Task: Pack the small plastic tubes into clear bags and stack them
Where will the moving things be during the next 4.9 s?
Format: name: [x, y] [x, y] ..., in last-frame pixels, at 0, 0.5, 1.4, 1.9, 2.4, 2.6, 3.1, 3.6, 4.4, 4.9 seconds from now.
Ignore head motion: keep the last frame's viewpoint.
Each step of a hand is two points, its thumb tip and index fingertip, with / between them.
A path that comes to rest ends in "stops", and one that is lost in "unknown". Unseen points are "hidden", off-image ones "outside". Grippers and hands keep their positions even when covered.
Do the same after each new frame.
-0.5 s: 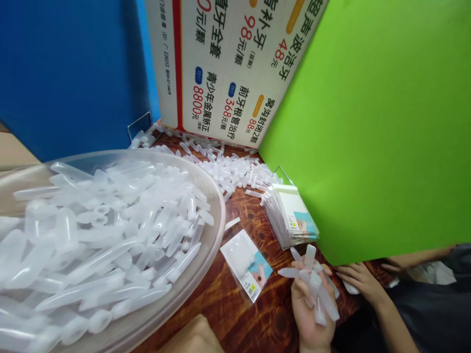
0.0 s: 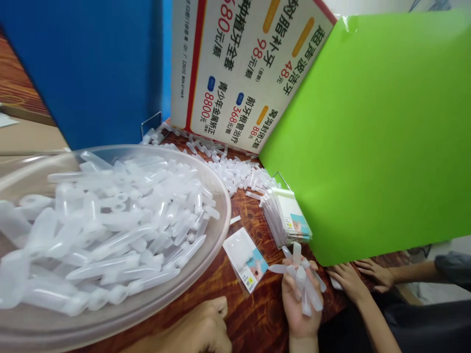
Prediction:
handful of small plastic tubes: [300, 277] [265, 217] hidden hidden hidden hidden hidden hidden hidden hidden
clear bag with printed card: hidden hidden hidden hidden hidden hidden [288, 211] [290, 205] [233, 299] [235, 311]
left hand: [283, 268]/[312, 259] [222, 258]/[232, 265] [219, 259]/[230, 258] [221, 258]/[230, 261] [229, 268]/[235, 280] [230, 268]/[234, 280] [229, 265]/[233, 279] [234, 268]/[240, 281] [234, 309]/[233, 311] [227, 319]/[238, 301]
right hand: [336, 257]/[354, 266] [259, 213]/[260, 205] [238, 221]/[234, 218] [238, 220]/[234, 222] [228, 229]/[229, 228] [234, 222]/[237, 223] [270, 207]/[276, 196] [286, 208]/[282, 207] [221, 208]/[219, 211] [212, 207]/[210, 206]

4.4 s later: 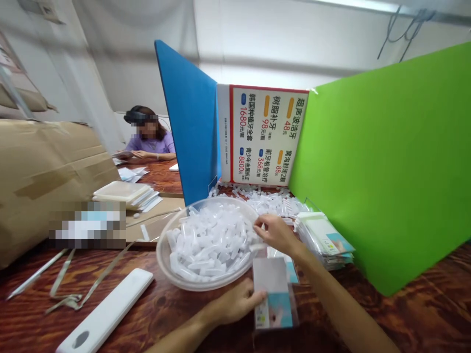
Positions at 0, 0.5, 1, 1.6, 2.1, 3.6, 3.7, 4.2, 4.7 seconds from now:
clear bag with printed card: [272, 292] [274, 299] [271, 287] [271, 299] [263, 304] [266, 299] [267, 298] [266, 296] [270, 294]
left hand: [270, 292]/[276, 308] [266, 297]/[277, 296] [265, 288]/[271, 288] [268, 283]/[280, 291] [268, 284]/[276, 292] [266, 270]/[274, 268] [265, 270]/[274, 264] [264, 270]/[276, 269] [269, 272]/[277, 267]
right hand: [255, 227]/[255, 230] [250, 228]/[250, 228] [280, 237]/[280, 238] [275, 279]/[267, 286] [263, 241]/[260, 241] [270, 258]/[270, 259] [269, 240]/[268, 243] [266, 229]/[264, 224] [292, 249]/[281, 261]

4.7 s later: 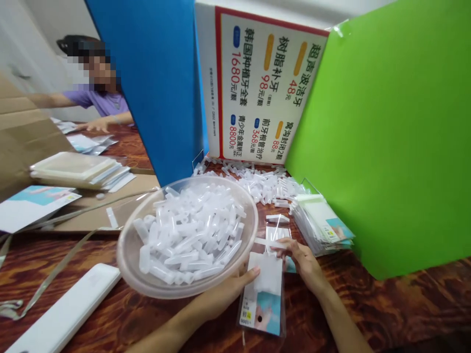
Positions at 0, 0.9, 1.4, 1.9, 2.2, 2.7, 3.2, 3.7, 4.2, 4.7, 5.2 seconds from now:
clear bag with printed card: [280, 238] [341, 315] outside hidden hidden hidden hidden hidden hidden hidden hidden
clear bag with printed card: [263, 291] [310, 296] outside [420, 287] stops
clear bag with printed card: hidden [330, 220] [330, 220] [330, 220] [331, 227] [269, 274] [265, 283] [264, 288] [261, 296] [264, 291] [262, 289]
left hand: [263, 269]/[271, 259] [299, 274]/[291, 254] [281, 265]/[281, 261] [281, 268]/[281, 266] [279, 269]/[280, 267] [271, 256]/[273, 255] [266, 276]/[271, 268] [266, 270]/[271, 263] [264, 267]/[270, 257] [251, 255]/[256, 242] [251, 255]/[260, 241]
right hand: [290, 241]/[275, 251] [316, 291]/[312, 266] outside [374, 271]/[373, 256] [338, 252]/[331, 245] [291, 244]/[280, 232] [276, 253]/[271, 252] [273, 249]/[276, 242] [281, 209]/[277, 204] [270, 234]/[269, 233] [258, 243]/[260, 248]

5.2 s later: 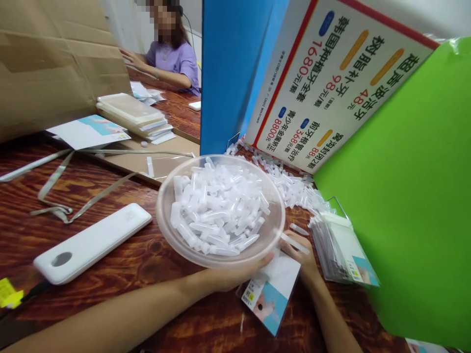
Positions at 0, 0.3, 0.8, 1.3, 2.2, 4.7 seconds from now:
clear bag with printed card: [272, 288] [270, 292] [267, 300] [274, 297] [298, 286] outside
clear bag with printed card: hidden hidden hidden [351, 249] [351, 249] [263, 314]
small plastic tube: hidden hidden [276, 208] [285, 269] hidden hidden
left hand: [274, 252]/[279, 241] [281, 269]/[288, 253] [280, 271]/[283, 259] [281, 267]/[279, 259] [278, 273]/[277, 241] [284, 309]/[275, 309]
right hand: [279, 243]/[278, 248] [275, 227]/[273, 228] [283, 217]/[281, 213] [297, 247]/[296, 249] [319, 262]/[317, 261] [307, 282]/[305, 273]

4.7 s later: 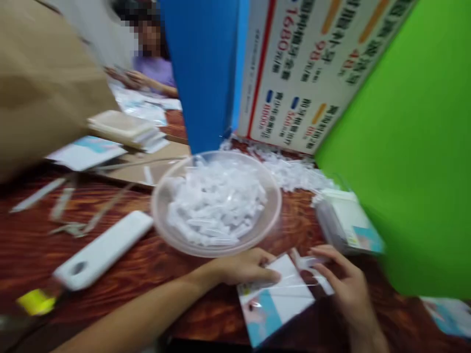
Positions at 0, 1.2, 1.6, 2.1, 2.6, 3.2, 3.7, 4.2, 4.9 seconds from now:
clear bag with printed card: [277, 297] [276, 302] [276, 294] [277, 284] [276, 285] [274, 286] [275, 284] outside outside
small plastic tube: hidden [301, 194] [296, 204] [300, 252] hidden hidden hidden hidden hidden
right hand: [312, 261]/[311, 252] [296, 194]/[294, 191] [307, 206]/[304, 203] [302, 250]/[302, 252] [251, 219]/[243, 223] [306, 228]/[308, 221] [303, 272]/[292, 263] outside [448, 300]/[444, 277]

